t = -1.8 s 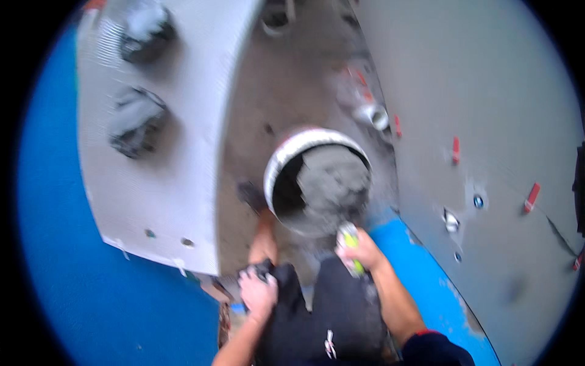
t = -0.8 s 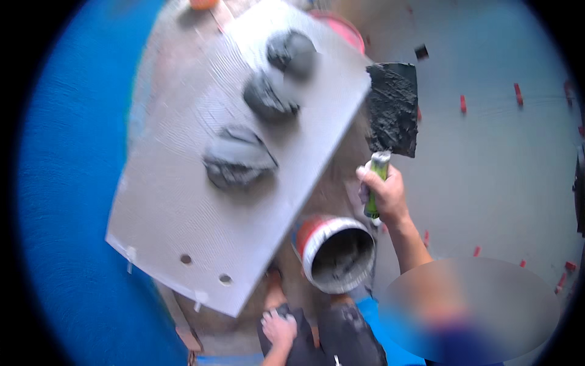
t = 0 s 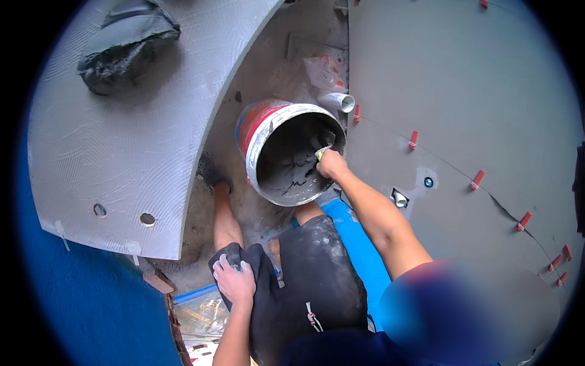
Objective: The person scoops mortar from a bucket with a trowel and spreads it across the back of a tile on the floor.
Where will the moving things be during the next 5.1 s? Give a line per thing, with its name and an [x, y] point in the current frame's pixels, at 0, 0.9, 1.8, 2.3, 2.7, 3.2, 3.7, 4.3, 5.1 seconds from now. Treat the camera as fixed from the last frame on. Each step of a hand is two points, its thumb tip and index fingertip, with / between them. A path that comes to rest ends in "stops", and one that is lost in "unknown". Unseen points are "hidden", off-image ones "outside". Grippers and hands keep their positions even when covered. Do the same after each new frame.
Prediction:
trowel with yellow-green handle: [323, 149] [300, 161] [113, 185] [297, 182] [330, 148] [289, 169] [292, 159] [300, 171] [195, 164]
left hand: [242, 265]/[222, 257] [237, 256]/[218, 249] [245, 250]/[228, 245] [246, 250]/[230, 247] [245, 256]/[224, 250] [234, 260]/[215, 252] [231, 244]/[214, 234] [249, 246]/[231, 236] [250, 249]/[234, 242]
right hand: [323, 163]/[326, 161] [290, 174]/[292, 178] [153, 241]/[153, 216] [304, 228]/[304, 208] [332, 169]/[334, 167] [275, 175]/[279, 178] [282, 161]/[283, 167] [293, 189]/[297, 192] [255, 159]/[251, 135]

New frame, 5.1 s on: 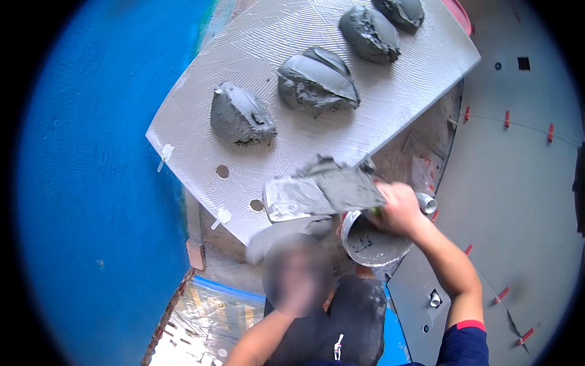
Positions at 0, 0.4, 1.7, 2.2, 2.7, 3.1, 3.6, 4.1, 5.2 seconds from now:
trowel with yellow-green handle: [331, 195] [361, 189] [369, 233] [375, 227] [370, 226] [389, 243] [481, 123] [448, 162] [361, 241]
left hand: [313, 275]/[303, 264] [311, 278]/[299, 268] [304, 274]/[292, 261] [296, 274]/[286, 260] [303, 269]/[292, 256] [310, 269]/[297, 259] [307, 267]/[293, 257] [302, 266]/[289, 255] [296, 274]/[285, 260]
right hand: [369, 213]/[374, 198] [375, 219]/[372, 201] [365, 234]/[364, 243] [374, 228]/[377, 234] [373, 232]/[368, 242] [391, 259]/[388, 267] [451, 142]/[448, 148] [409, 182]/[408, 194] [351, 237]/[350, 240]

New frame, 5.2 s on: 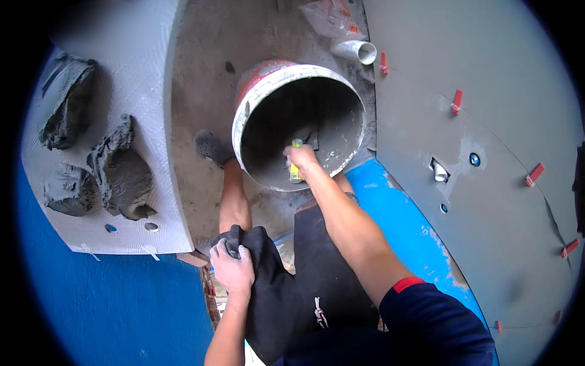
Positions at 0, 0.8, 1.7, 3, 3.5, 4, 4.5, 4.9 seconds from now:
trowel with yellow-green handle: [300, 146] [303, 137] hidden [435, 143] [452, 149] [460, 175] hidden hidden
white and red mortar bucket: [298, 125] [298, 125] [298, 125] [298, 125] [295, 122] [277, 157] [259, 173] [259, 173]
left hand: [241, 250]/[222, 243] [243, 246]/[224, 241] [257, 228]/[242, 223] [258, 185]/[235, 181] [247, 141]/[239, 133] [277, 187]/[266, 180] [289, 221]/[287, 215] [355, 221]/[354, 217]

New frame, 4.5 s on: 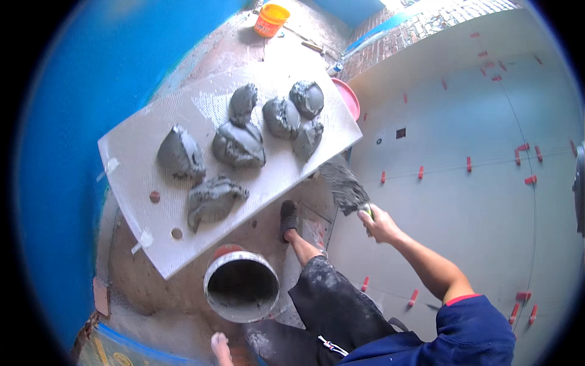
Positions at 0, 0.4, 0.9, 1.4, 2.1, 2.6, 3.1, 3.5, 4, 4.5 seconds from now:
trowel with yellow-green handle: [350, 192] [310, 121] [333, 121] [315, 156] [327, 160] [305, 176] [361, 144] [324, 164] [356, 157] [342, 172]
left hand: [226, 333]/[223, 331] [286, 343]/[284, 343] [303, 309]/[298, 313] [279, 288]/[282, 290] [305, 272]/[295, 288] [293, 272]/[283, 284] [290, 266]/[276, 276] [285, 261]/[271, 272] [277, 257]/[259, 267] [276, 256]/[256, 264]
right hand: [361, 214]/[369, 217] [324, 128]/[328, 122] [337, 117]/[340, 129] [328, 165]/[338, 160] [339, 159]/[339, 176] [313, 191]/[315, 201] [367, 155]/[373, 159] [338, 171]/[339, 185] [363, 162]/[356, 173] [347, 183]/[348, 190]

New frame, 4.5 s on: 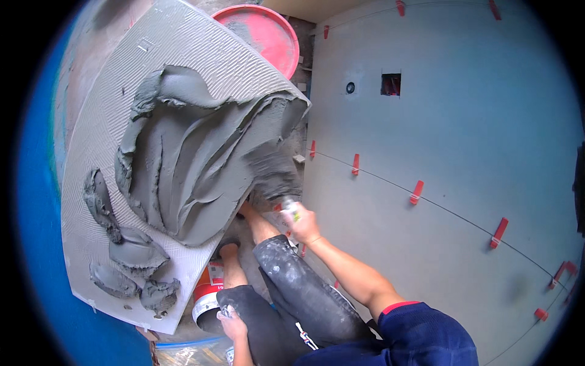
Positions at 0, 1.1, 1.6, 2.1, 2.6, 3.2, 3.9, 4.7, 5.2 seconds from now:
trowel with yellow-green handle: [277, 183] [297, 87] [226, 88] [153, 199] [235, 99] [226, 196] [244, 192] [286, 39] [283, 57]
left hand: [230, 307]/[219, 312] [238, 303]/[225, 309] [247, 298]/[233, 306] [248, 301]/[238, 308] [257, 299]/[248, 305] [254, 304]/[247, 308] [252, 300]/[244, 306] [251, 295]/[240, 305] [246, 295]/[234, 304]
right hand: [283, 210]/[291, 208] [319, 99]/[323, 110] [254, 91]/[265, 98] [166, 212]/[187, 207] [239, 103]/[255, 118] [246, 216]/[261, 197] [266, 213]/[282, 197] [297, 66]/[309, 66] [302, 72]/[307, 81]

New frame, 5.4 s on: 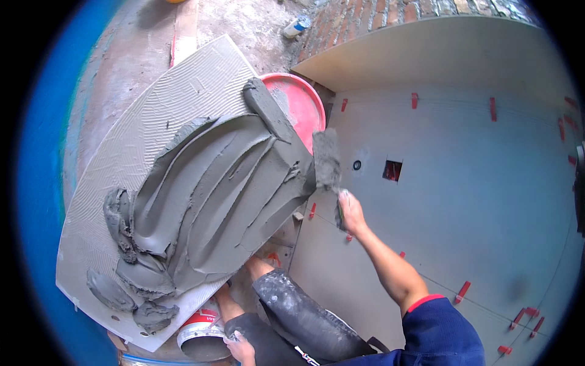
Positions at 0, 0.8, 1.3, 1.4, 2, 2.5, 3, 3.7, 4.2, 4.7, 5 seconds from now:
trowel with yellow-green handle: [330, 172] [194, 157] [237, 190] [253, 166] [281, 78] [260, 61] [146, 206] [168, 270] [169, 151] [207, 133] [206, 166]
left hand: [235, 333]/[222, 340] [238, 332]/[225, 339] [241, 332]/[228, 339] [243, 329]/[230, 337] [242, 328]/[224, 337] [244, 329]/[235, 337] [247, 331]/[237, 337] [235, 336]/[227, 339] [244, 332]/[234, 336] [240, 332]/[231, 338] [238, 333]/[229, 341]
right hand: [334, 193]/[332, 201] [202, 166]/[207, 176] [251, 201]/[264, 198] [274, 184]/[290, 174] [289, 103]/[303, 105] [269, 75]/[275, 78] [171, 228]/[187, 219] [178, 277]/[196, 275] [192, 173]/[209, 158] [232, 152]/[248, 136] [228, 182]/[242, 178]

